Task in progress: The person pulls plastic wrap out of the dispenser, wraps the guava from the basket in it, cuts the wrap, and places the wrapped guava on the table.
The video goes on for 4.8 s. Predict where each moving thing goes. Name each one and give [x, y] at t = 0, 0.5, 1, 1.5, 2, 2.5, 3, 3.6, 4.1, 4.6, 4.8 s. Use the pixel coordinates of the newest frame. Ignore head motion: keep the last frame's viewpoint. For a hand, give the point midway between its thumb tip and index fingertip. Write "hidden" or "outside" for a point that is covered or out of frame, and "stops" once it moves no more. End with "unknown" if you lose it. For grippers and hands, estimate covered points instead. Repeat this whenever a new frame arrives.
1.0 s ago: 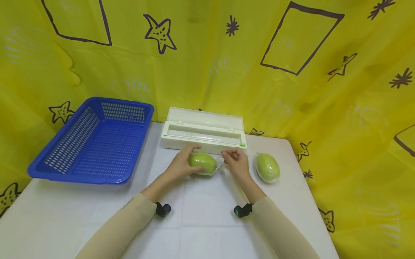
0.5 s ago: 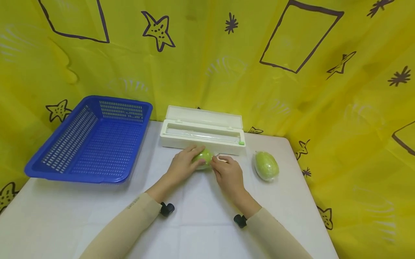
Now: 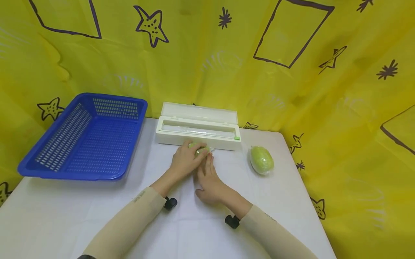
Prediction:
green guava in plastic wrap: [198, 151] [199, 155] [199, 153] [195, 157] [197, 156] [195, 157] [197, 158] [196, 160] [190, 164] [194, 166] [194, 170]
left hand: [209, 148] [209, 157] [207, 151] [196, 153] [203, 154] [193, 146] [199, 144] [198, 144] [188, 156] [196, 160] [193, 153]
right hand: [200, 177] [215, 153] [210, 155] [201, 157] [203, 152] [202, 156] [196, 157] [197, 158] [212, 166] [203, 166] [199, 169]

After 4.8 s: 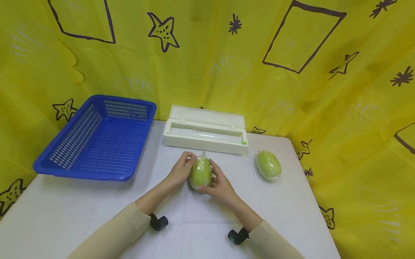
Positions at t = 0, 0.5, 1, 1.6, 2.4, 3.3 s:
green guava in plastic wrap: [201, 173] [196, 178] [191, 180] [193, 181] [200, 174] hidden
left hand: [200, 156] [204, 157] [199, 159] [193, 160] [197, 155] unknown
right hand: [206, 173] [199, 178] [196, 182] [197, 182] [207, 175] unknown

